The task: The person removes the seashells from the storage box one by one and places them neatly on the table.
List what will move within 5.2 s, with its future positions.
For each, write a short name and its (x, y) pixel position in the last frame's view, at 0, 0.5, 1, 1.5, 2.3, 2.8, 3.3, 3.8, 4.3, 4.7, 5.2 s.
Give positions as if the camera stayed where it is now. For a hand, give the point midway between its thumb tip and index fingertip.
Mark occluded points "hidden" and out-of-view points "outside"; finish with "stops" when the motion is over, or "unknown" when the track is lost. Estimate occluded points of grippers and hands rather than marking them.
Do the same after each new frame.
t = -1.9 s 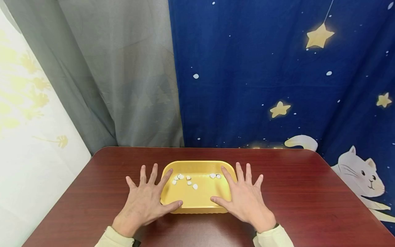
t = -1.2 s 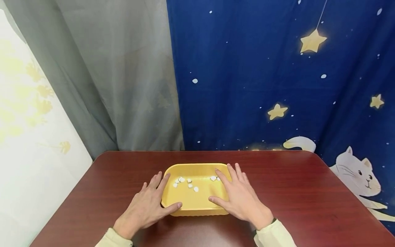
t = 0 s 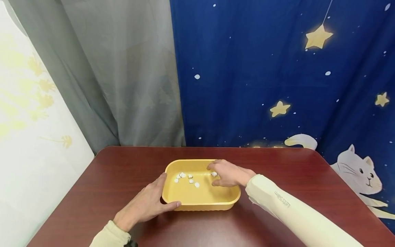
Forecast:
white triangular seashell: (214, 174) hidden hidden hidden hidden hidden (209, 182) (207, 191) (201, 206) (195, 217) (186, 230)
right hand: (207, 177) (212, 178) (212, 174) (213, 174) (212, 176) (209, 180) (205, 183) (202, 193) (196, 208) (190, 220) (184, 233)

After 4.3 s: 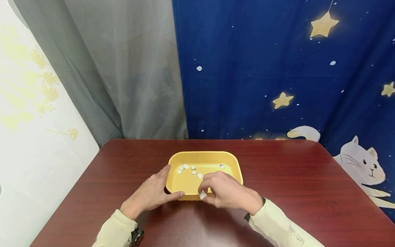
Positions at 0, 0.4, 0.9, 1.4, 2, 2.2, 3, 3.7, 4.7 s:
white triangular seashell: (203, 196) (197, 207) (189, 218) (184, 222) stops
right hand: (198, 197) (193, 209) (187, 222) (182, 225) (180, 222) (185, 215) (193, 177) (195, 177) (197, 176)

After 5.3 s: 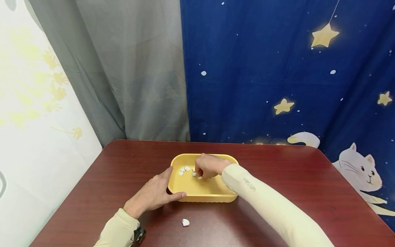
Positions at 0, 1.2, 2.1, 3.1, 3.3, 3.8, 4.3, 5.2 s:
white oval seashell: (200, 178) (200, 203) (196, 221) (195, 222) (194, 223) (195, 223) (194, 219) (194, 219)
right hand: (199, 179) (197, 205) (194, 224) (191, 225) (191, 225) (190, 224) (194, 201) (191, 172)

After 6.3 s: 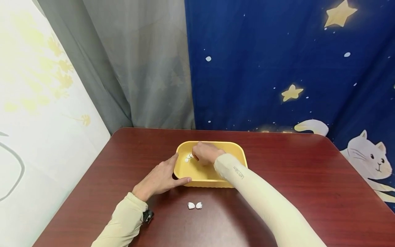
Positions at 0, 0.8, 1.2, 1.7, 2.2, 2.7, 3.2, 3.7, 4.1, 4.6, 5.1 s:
purple and white seashell: hidden hidden hidden hidden hidden hidden (204, 196) (205, 199) (206, 202) (206, 206) (207, 206)
right hand: (197, 161) (196, 161) (198, 160) (197, 159) (197, 165) (202, 180) (201, 194) (201, 202) (203, 202) (203, 202) (207, 192)

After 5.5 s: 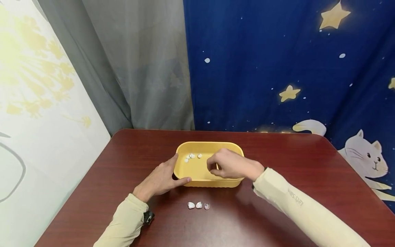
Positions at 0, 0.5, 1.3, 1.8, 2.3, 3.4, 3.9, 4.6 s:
cream round seashell: (192, 156) (192, 156) hidden hidden hidden (206, 174) (211, 187) (213, 203)
right hand: (208, 173) (194, 156) (187, 156) (190, 156) (192, 157) (202, 174) (206, 187) (210, 201)

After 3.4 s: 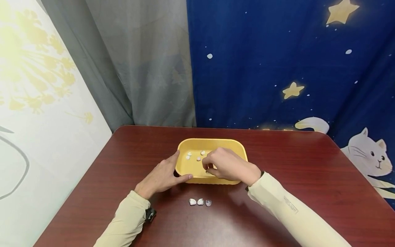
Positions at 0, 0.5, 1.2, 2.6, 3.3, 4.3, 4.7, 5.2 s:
cream round seashell: (208, 173) (213, 185) (215, 201) stops
white seashell with dark edge: (229, 154) (229, 154) (229, 154) (229, 154) hidden hidden hidden (226, 166)
right hand: (205, 172) (208, 185) (212, 200) (213, 188) (219, 156) (227, 154) (228, 153) (224, 167)

